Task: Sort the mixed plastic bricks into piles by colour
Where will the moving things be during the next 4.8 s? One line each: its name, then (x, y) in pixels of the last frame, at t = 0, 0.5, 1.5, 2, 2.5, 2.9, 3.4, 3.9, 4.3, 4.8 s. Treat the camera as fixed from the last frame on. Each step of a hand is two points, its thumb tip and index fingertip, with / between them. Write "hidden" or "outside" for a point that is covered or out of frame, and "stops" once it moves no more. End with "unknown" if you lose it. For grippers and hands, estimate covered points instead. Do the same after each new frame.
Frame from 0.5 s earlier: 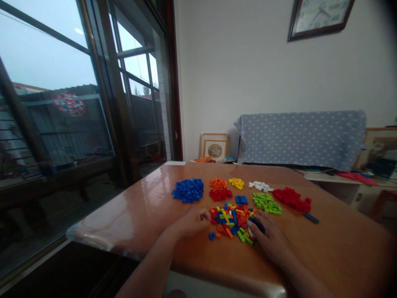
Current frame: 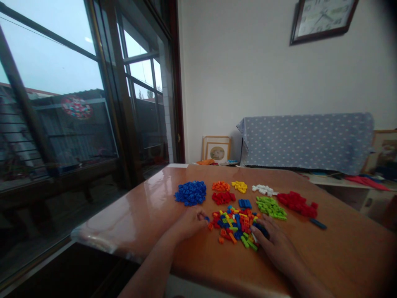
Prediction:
square blue brick: (207, 219) (183, 198) hidden hidden hidden hidden hidden hidden hidden hidden
long blue brick: hidden hidden (220, 222) (221, 204) (228, 195) (236, 203) (236, 199) (240, 202) (236, 202) hidden
left hand: (205, 223)/(206, 220) (185, 202)/(186, 198) (221, 227)/(221, 223) (221, 205)/(221, 208) (228, 192)/(228, 195) (237, 200)/(236, 201) (233, 195)/(230, 196) (225, 190)/(224, 192) (224, 190)/(222, 191) (224, 194)/(223, 193)
right hand: (255, 230)/(255, 223) (255, 229)/(256, 223) (255, 228)/(255, 222) (255, 228)/(255, 222) (258, 227)/(257, 218) (249, 214)/(248, 203) (238, 201)/(236, 201) (244, 205)/(242, 200) (245, 205)/(241, 198) (234, 204)/(230, 201)

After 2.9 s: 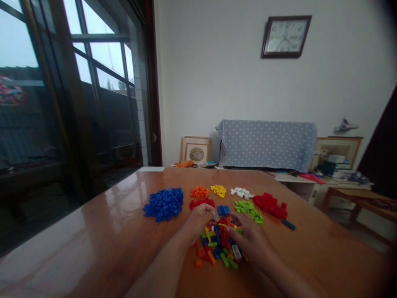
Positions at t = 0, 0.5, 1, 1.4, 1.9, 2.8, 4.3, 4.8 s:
left hand: (218, 213)/(216, 213) (213, 207)/(210, 207) (204, 201)/(203, 202) (203, 201)/(201, 201) (203, 205)/(202, 204) (201, 207)/(202, 205) (210, 225)/(211, 225) (184, 204)/(186, 205)
right hand: (230, 228)/(228, 215) (218, 213)/(216, 212) (224, 214)/(222, 208) (225, 214)/(220, 206) (214, 215)/(210, 211) (221, 214)/(216, 213) (228, 209)/(226, 209) (228, 209)/(225, 208)

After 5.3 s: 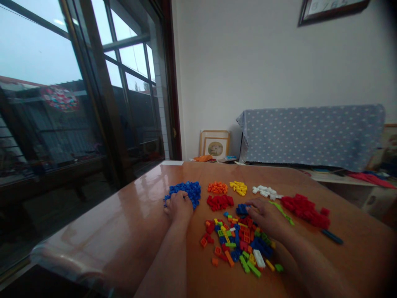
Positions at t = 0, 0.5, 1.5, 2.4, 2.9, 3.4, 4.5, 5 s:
small blue brick: hidden hidden hidden (201, 197) (187, 195) hidden hidden hidden
left hand: (186, 197)/(187, 196) (211, 216)/(215, 217) (211, 220)/(215, 223) (199, 199)/(200, 201) (186, 198)/(186, 194) (185, 193)/(186, 192) (150, 199)/(154, 197) (155, 197)/(160, 202)
right hand: (248, 208)/(245, 206) (247, 211)/(244, 212) (242, 216)/(241, 219) (242, 216)/(241, 218) (243, 215)/(242, 218) (244, 215)/(243, 218) (246, 208)/(249, 216) (245, 210)/(247, 216)

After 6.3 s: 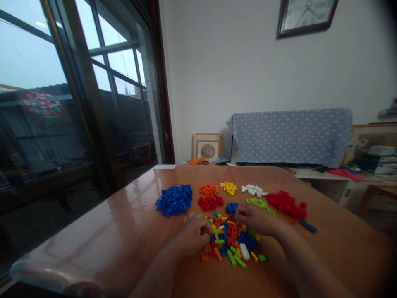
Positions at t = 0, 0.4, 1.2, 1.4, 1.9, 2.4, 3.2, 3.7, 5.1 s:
left hand: (208, 238)/(212, 236) (213, 241)/(213, 236) (180, 214)/(180, 211) (180, 215)/(180, 214) (205, 225)/(209, 225) (210, 232)/(212, 235) (216, 242)/(217, 237) (198, 222)/(199, 218) (215, 235)/(207, 238)
right hand: (240, 219)/(241, 224) (235, 222)/(235, 225) (234, 218)/(234, 221) (234, 218)/(234, 221) (232, 231)/(230, 235) (227, 232)/(234, 242) (225, 225)/(228, 233) (226, 224)/(226, 228) (239, 203)/(240, 209)

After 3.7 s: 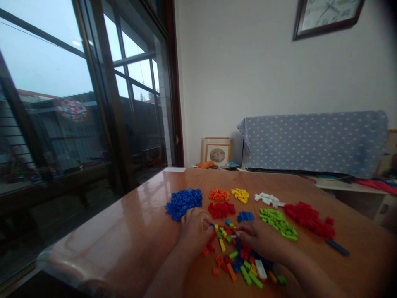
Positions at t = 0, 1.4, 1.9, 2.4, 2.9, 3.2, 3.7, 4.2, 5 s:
small yellow brick: hidden (229, 239) (229, 237) (229, 229) (249, 200) hidden hidden hidden hidden
left hand: (209, 229)/(210, 225) (227, 245)/(219, 247) (224, 238)/(224, 241) (226, 229)/(225, 230) (209, 214)/(211, 218) stops
right hand: (240, 234)/(239, 238) (254, 212)/(254, 219) (237, 229)/(234, 233) (234, 230)/(235, 232) (253, 203)/(253, 204) (247, 201)/(249, 200) (247, 197)/(249, 194) unknown

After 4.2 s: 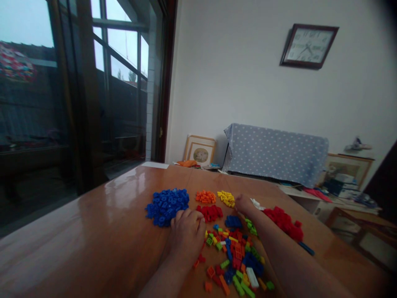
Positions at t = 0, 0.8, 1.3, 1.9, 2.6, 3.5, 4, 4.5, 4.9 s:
small blue brick: hidden hidden hidden (251, 242) (219, 232) (164, 213) hidden hidden hidden
square blue brick: hidden hidden hidden hidden hidden (240, 228) (231, 231) (222, 235) (173, 212)
left hand: (202, 220)/(204, 223) (203, 221)/(203, 224) (203, 222)/(204, 224) (212, 227)/(214, 228) (222, 242)/(226, 231) (165, 216)/(164, 207) (225, 248)/(224, 238) (221, 242)/(221, 234) (177, 211)/(174, 210)

